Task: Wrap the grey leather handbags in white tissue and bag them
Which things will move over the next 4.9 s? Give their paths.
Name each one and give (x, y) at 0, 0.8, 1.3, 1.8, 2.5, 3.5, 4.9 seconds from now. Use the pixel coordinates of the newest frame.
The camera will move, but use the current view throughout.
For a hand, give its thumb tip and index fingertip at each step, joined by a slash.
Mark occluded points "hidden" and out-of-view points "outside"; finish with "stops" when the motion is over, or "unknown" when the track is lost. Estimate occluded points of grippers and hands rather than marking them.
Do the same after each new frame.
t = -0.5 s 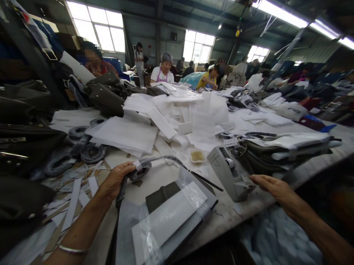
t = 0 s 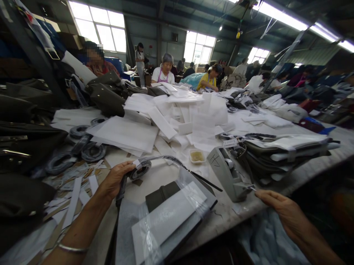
coiled wrapped strap: (139, 169) hidden (55, 181) (69, 202) (121, 182) (127, 177) (127, 177)
piece of clear tape: (252, 188) (140, 169) (141, 168) hidden hidden hidden hidden
left hand: (137, 166)/(138, 167) (140, 172)/(142, 167) (138, 171)/(141, 167) (140, 168)/(144, 169) (74, 195)/(80, 191) (102, 162)/(101, 156) (62, 154)/(91, 147)
right hand: (254, 192)/(253, 193) (133, 173)/(145, 164) (140, 170)/(152, 169) (146, 167)/(138, 166) (148, 167)/(148, 168) (152, 168)/(148, 168) (63, 171)/(88, 173)

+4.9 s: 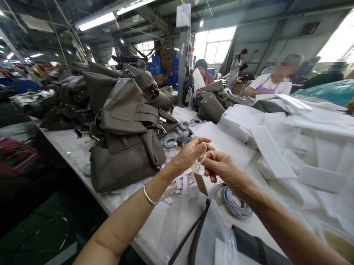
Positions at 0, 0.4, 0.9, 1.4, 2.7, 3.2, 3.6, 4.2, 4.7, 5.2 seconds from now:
brown paper tag: (201, 183) (195, 184) (185, 164) hidden hidden hidden hidden hidden hidden hidden
thin white tag string: (207, 156) (221, 158) (232, 166) (243, 165) (218, 193) (217, 196) (222, 195) hidden hidden hidden
small translucent wrapping piece: hidden hidden hidden hidden (259, 254) (259, 254) (259, 254) (212, 212) (217, 194) (220, 192)
left hand: (209, 148)/(211, 146) (207, 176)/(204, 173) (192, 165)/(191, 154) (234, 194)/(234, 206) (219, 196)/(218, 195) (176, 259)/(182, 253) (222, 195)/(224, 197) (214, 185)/(210, 193) (216, 190)/(208, 193) (215, 194)/(210, 197)
right hand: (197, 158)/(205, 167) (223, 156)/(224, 161) (229, 166)/(234, 174) (237, 171)/(249, 184) (218, 194)/(224, 201) (215, 196)/(224, 203) (222, 191)/(223, 204) (220, 217)/(222, 218) (212, 205)/(216, 202) (223, 207)/(221, 206)

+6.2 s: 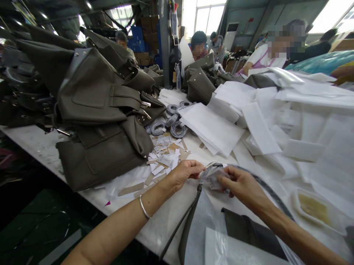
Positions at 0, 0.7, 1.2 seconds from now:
small translucent wrapping piece: (211, 177) (206, 168) (203, 175)
left hand: (208, 168)/(204, 171) (206, 172)/(202, 174) (205, 174)/(206, 176)
right hand: (216, 179)/(217, 181) (209, 164)/(206, 170) (200, 176)/(200, 175)

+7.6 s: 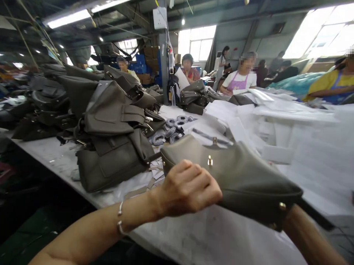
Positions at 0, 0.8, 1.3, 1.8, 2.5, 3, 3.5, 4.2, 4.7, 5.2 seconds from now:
grey leather handbag: (230, 180) (228, 232) (221, 230) (221, 216) (219, 215) (219, 210) stops
white tissue sheet: hidden (211, 140) (211, 140) (211, 140) (211, 140) (211, 140) (211, 140) (206, 137) (205, 137) (244, 181)
left hand: (210, 187)/(212, 187) outside/(228, 231) (219, 238)/(211, 206) (214, 235)/(218, 210) (196, 248)/(213, 223) (219, 251)/(227, 221) (223, 232)/(233, 225) unknown
right hand: (258, 163)/(239, 166) (248, 223)/(243, 192) (222, 223)/(218, 197) (247, 257)/(222, 214) outside/(224, 221) (213, 249)/(210, 202) (237, 143)/(239, 135) (202, 149)/(205, 145) (204, 145)/(206, 145) (231, 196)/(224, 195)

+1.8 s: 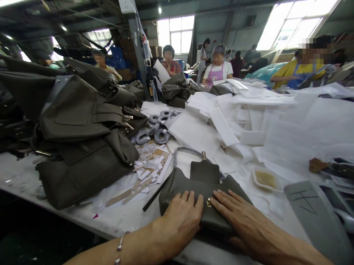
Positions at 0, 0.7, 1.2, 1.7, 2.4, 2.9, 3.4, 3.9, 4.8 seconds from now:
white tissue sheet: (192, 131) (192, 131) (192, 131) (192, 131) (188, 130) (188, 130) (217, 170) (206, 199) (209, 200)
left hand: (201, 224)/(203, 200) (186, 239)/(199, 213) (207, 238)/(212, 208) (210, 219)/(217, 211) unknown
right hand: (231, 236)/(208, 202) (220, 247)/(209, 209) (201, 238)/(195, 193) (218, 133)/(219, 125) (187, 143)/(190, 138) (188, 138)/(191, 138) (212, 185)/(205, 185) (201, 213)/(192, 209) (209, 200)/(204, 203)

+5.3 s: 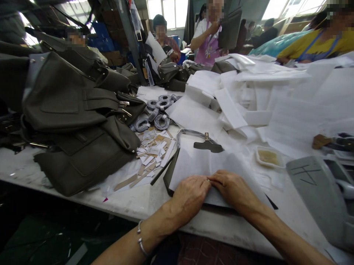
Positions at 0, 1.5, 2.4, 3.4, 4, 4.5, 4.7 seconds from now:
white tissue sheet: (216, 175) (216, 178) (211, 178) (209, 182) (212, 188) stops
left hand: (206, 187)/(210, 184) (203, 185)/(208, 182) (203, 167)/(204, 167) (207, 161)/(201, 164) (201, 160)/(199, 164) (200, 166)/(207, 174) (208, 179)/(213, 189)
right hand: (211, 180)/(207, 184) (213, 182)/(210, 187) (210, 164)/(209, 168) (209, 158)/(213, 166) (225, 149)/(218, 148) (208, 165)/(217, 177) (208, 165)/(217, 177)

